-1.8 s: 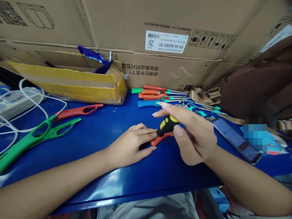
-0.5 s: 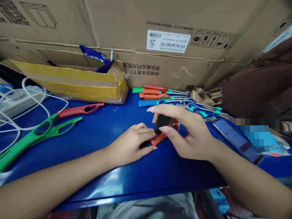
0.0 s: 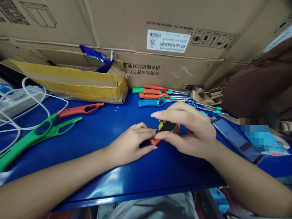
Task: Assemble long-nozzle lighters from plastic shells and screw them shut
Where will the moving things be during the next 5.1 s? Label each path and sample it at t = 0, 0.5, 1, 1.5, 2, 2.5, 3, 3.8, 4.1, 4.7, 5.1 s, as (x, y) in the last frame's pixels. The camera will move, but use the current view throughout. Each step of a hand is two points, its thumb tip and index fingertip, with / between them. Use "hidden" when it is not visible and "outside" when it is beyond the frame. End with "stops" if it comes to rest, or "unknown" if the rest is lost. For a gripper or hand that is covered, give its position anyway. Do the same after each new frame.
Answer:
black and yellow screwdriver: (165, 127) (163, 126) (162, 126) (161, 122) (163, 129) (164, 127) (162, 128) (163, 127) (167, 128) (161, 128) (165, 126)
right hand: (159, 135)/(153, 119) (159, 136)/(151, 114) (167, 132)/(150, 117) (167, 131)/(149, 110) (160, 137)/(151, 121) (163, 131)/(152, 117) (166, 133)/(149, 119) (169, 130)/(150, 118) (163, 135)/(155, 119) (172, 129)/(150, 121) (172, 127)/(153, 115)

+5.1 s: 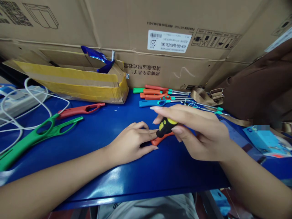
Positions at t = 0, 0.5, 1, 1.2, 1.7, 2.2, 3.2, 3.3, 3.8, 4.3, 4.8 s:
black and yellow screwdriver: (165, 127) (165, 128) (162, 131) (161, 131) (180, 98) (202, 89) (181, 104) (175, 107) (167, 105) (165, 104) (164, 104)
orange long-nozzle lighter: (161, 139) (160, 139) (158, 141) (157, 141) (161, 129) (161, 121) (161, 92) (161, 92) (160, 90) stops
left hand: (157, 148)/(161, 140) (156, 148)/(161, 140) (157, 147)/(160, 141) (157, 147)/(159, 142) (150, 143)/(151, 130) (148, 122)/(152, 117) (155, 93)/(157, 87) (155, 95)/(157, 89) (150, 107)/(152, 107) (148, 108)/(149, 107) (138, 114)/(137, 115)
right hand: (173, 127)/(153, 115) (165, 132)/(155, 122) (164, 133)/(152, 128) (163, 136)/(151, 128) (192, 92)/(196, 89) (214, 94)/(211, 88) (181, 107)/(182, 103) (176, 111)/(176, 107) (169, 108)/(168, 109) (169, 107)/(167, 106) (169, 118)/(167, 114)

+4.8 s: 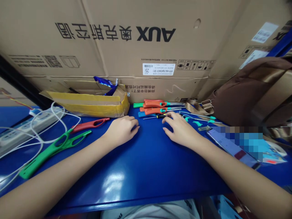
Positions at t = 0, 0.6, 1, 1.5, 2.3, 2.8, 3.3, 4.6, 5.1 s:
red lighter shell half: (90, 124) (78, 127) (103, 121) (135, 133) (147, 134) (151, 137) (158, 127) (156, 149) (154, 144)
red lighter shell half: hidden hidden hidden hidden (149, 139) (151, 142) (152, 144) (148, 134) (149, 130)
left hand: (138, 126)/(136, 127) (103, 126)/(102, 119) (100, 126)/(103, 122) (132, 134)/(137, 130) (144, 143)/(145, 129) (146, 144)/(147, 129) (148, 149)/(146, 121) (144, 140)/(145, 135) (147, 146)/(152, 139)
right hand: (164, 128)/(163, 125) (160, 133)/(158, 133) (160, 133)/(159, 135) (155, 137)/(155, 130) (164, 133)/(165, 136) (161, 141)/(155, 132) (166, 132)/(162, 125) (162, 147)/(160, 144) (169, 121)/(169, 121)

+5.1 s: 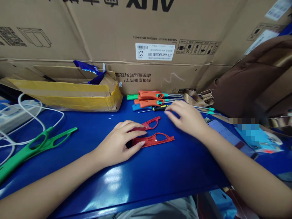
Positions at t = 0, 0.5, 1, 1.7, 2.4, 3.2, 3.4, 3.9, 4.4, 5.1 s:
red lighter shell half: (151, 141) (149, 140) (141, 136) (139, 135) (140, 135) stops
red lighter shell half: (145, 125) (139, 123) stops
metal nozzle with igniter wires: (202, 108) (195, 106) (195, 100) (153, 126) (157, 129) (159, 131) (160, 130) (159, 131) (162, 134) (157, 136)
left hand: (143, 142)/(148, 135) (137, 141)/(147, 134) (127, 137)/(142, 131) (138, 132)/(138, 132) (137, 130)/(140, 127) (140, 138)/(142, 132) (141, 141)/(143, 131) (141, 138)/(141, 135) (139, 136)/(141, 132) (140, 134)/(142, 134)
right hand: (167, 114)/(167, 113) (200, 115)/(196, 111) (198, 105)/(196, 102) (157, 127)/(153, 129) (158, 132)/(158, 131) (163, 132)/(160, 133) (163, 132)/(161, 133) (162, 131)/(158, 132) (162, 135)/(158, 135) (153, 140)/(154, 140)

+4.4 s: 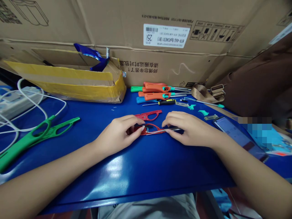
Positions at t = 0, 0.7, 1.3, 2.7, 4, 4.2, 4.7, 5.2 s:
metal nozzle with igniter wires: (170, 129) (165, 131) (166, 129) (166, 125) (165, 128) (167, 132) (168, 135) (166, 136)
left hand: (143, 129)/(145, 126) (144, 128)/(146, 128) (143, 124)/(145, 124) (140, 131)/(147, 123) (141, 132)/(149, 124) (143, 134)/(151, 126) (146, 137)/(154, 132) (144, 132)/(149, 131)
right hand: (167, 130)/(163, 130) (158, 134)/(158, 134) (164, 133)/(162, 129) (170, 125)/(164, 125) (170, 128)/(164, 128) (167, 128)/(164, 129) (165, 135)/(168, 137) (164, 135)/(164, 135)

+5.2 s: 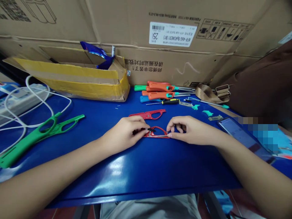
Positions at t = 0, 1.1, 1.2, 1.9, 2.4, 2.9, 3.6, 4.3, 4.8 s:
metal nozzle with igniter wires: (170, 136) (174, 134) (174, 134) (174, 134) (173, 136) (172, 136) (180, 135) stops
small teal plastic trigger: (196, 107) (196, 107) (196, 107) (196, 107) (196, 107) (196, 107) (195, 108) (195, 109) (175, 117)
left hand: (148, 131)/(153, 130) (152, 136)/(157, 125) (151, 137)/(157, 125) (151, 138)/(158, 121) (151, 138)/(159, 122) (151, 138)/(157, 123) (150, 138)/(156, 125) (151, 139)/(156, 137) (151, 137)/(155, 138)
right hand: (168, 134)/(168, 134) (159, 130)/(153, 130) (160, 130)/(154, 131) (161, 131)/(154, 131) (162, 132)/(154, 132) (162, 132)/(154, 133) (188, 110)/(188, 105) (196, 110)/(193, 107) (176, 119)/(175, 118)

